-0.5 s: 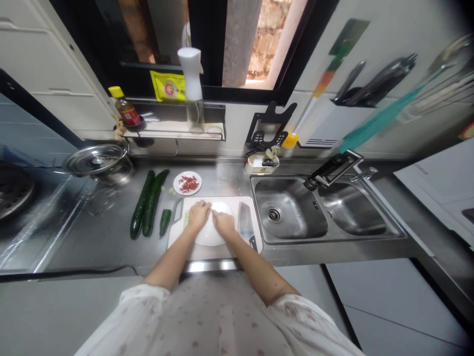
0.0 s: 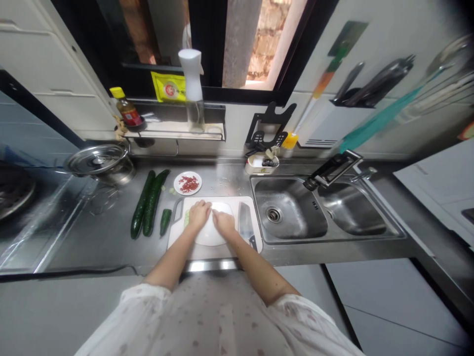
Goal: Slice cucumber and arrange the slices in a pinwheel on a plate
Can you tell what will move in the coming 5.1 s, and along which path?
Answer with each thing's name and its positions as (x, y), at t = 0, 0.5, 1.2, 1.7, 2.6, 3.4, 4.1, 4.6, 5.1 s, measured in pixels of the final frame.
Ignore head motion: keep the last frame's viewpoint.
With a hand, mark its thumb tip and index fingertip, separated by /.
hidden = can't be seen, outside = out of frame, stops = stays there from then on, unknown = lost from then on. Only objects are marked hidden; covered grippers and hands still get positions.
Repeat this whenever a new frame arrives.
thin cucumber slice: hidden hidden hidden (186, 234) (195, 226) (204, 228) (204, 230) (202, 226) (204, 225)
left hand: (210, 208)/(211, 206) (208, 208)/(209, 205) (181, 229)/(180, 225) (185, 235)/(181, 232) (194, 226)/(191, 224) (198, 222)/(203, 224) (203, 226)/(203, 218) (204, 228)/(201, 215) (204, 225)/(200, 214)
right hand: (214, 214)/(214, 213) (215, 216)/(215, 214) (220, 228)/(217, 225) (221, 232)/(219, 233) (211, 228)/(209, 222) (208, 224)/(207, 228) (208, 227)/(206, 230) (208, 227)/(206, 229) (208, 225)/(210, 228)

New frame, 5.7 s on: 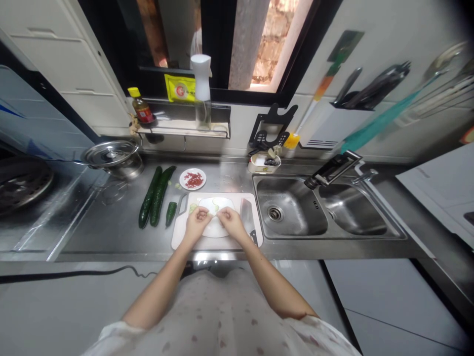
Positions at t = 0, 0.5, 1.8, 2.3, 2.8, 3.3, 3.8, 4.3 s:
thin cucumber slice: (213, 213) (216, 207) stops
left hand: (212, 215)/(207, 212) (211, 209)/(210, 208) (210, 204)/(209, 204) (214, 203)/(210, 204) stops
right hand: (218, 213)/(219, 216) (223, 206)/(221, 207) (221, 202)/(220, 201) (221, 202)/(220, 200) stops

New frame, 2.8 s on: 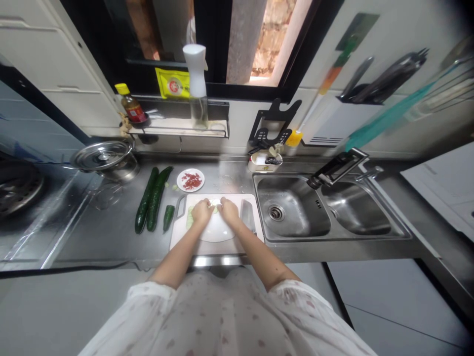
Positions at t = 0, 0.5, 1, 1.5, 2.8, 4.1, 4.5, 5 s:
thin cucumber slice: hidden hidden hidden hidden (190, 225) (190, 225) (191, 224) (209, 227)
left hand: (213, 205)/(209, 206) (213, 206)/(209, 205) (213, 205)/(209, 205) (213, 205)/(209, 205) (194, 223)/(192, 222) (188, 227)/(187, 227) (189, 226)/(188, 226) (207, 226)/(206, 225)
right hand: (220, 205)/(220, 203) (220, 205)/(221, 203) (218, 206)/(221, 203) (217, 207)/(220, 203) (223, 224)/(221, 219) (225, 226)/(223, 223) (225, 226)/(223, 223) (211, 229)/(209, 229)

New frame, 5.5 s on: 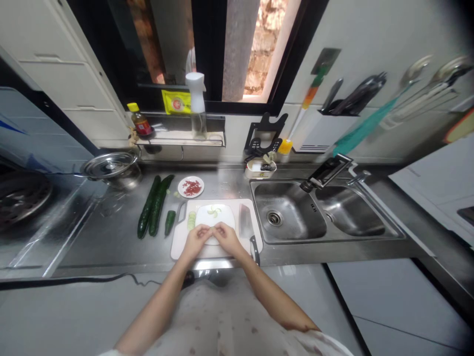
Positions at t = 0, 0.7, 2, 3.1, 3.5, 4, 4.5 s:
thin cucumber slice: (212, 230) (212, 234) (221, 228) (224, 221) (226, 220) (226, 223) (226, 225)
left hand: (213, 230)/(211, 231) (211, 229)/(212, 229) (219, 228)/(219, 221) (216, 230)/(225, 224) (217, 228)/(226, 222) stops
right hand: (213, 229)/(214, 232) (215, 231)/(215, 235) (224, 228)/(224, 232) (226, 224)/(227, 220) (228, 222)/(230, 217) (230, 229)/(227, 224) (227, 227)/(228, 223)

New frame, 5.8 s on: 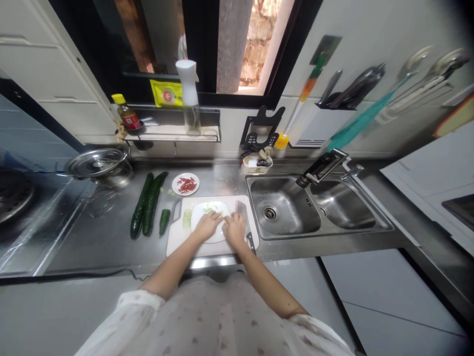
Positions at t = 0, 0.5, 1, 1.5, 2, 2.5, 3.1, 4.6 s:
thin cucumber slice: hidden hidden hidden hidden hidden (187, 225) (196, 226) (209, 230)
left hand: (217, 222)/(226, 217) (218, 222)/(226, 218) (219, 220)/(224, 219) (198, 225)/(201, 218) (183, 228)/(179, 226) (184, 228)/(184, 228) (195, 224)/(194, 222) (210, 229)/(209, 225)
right hand: (226, 224)/(225, 219) (226, 223)/(225, 219) (226, 222)/(225, 218) (228, 224)/(225, 221) (229, 227)/(224, 226) (227, 228)/(223, 228) (219, 229)/(216, 222) (211, 230)/(210, 232)

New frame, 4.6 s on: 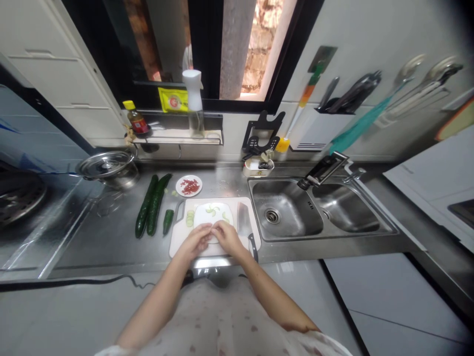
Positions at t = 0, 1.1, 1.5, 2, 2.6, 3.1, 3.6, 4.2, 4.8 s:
thin cucumber slice: (212, 229) (214, 227) (221, 219) (224, 215) stops
left hand: (212, 228)/(211, 225) (215, 229)/(213, 224) (219, 223)/(218, 220) (221, 218)/(221, 216) (220, 216)/(221, 218) (221, 217)/(221, 217) (221, 223)/(227, 217) stops
right hand: (214, 229)/(212, 232) (217, 230)/(217, 232) (225, 221)/(222, 221) (228, 214)/(227, 215) (229, 216)/(228, 216) (229, 216)/(228, 216) stops

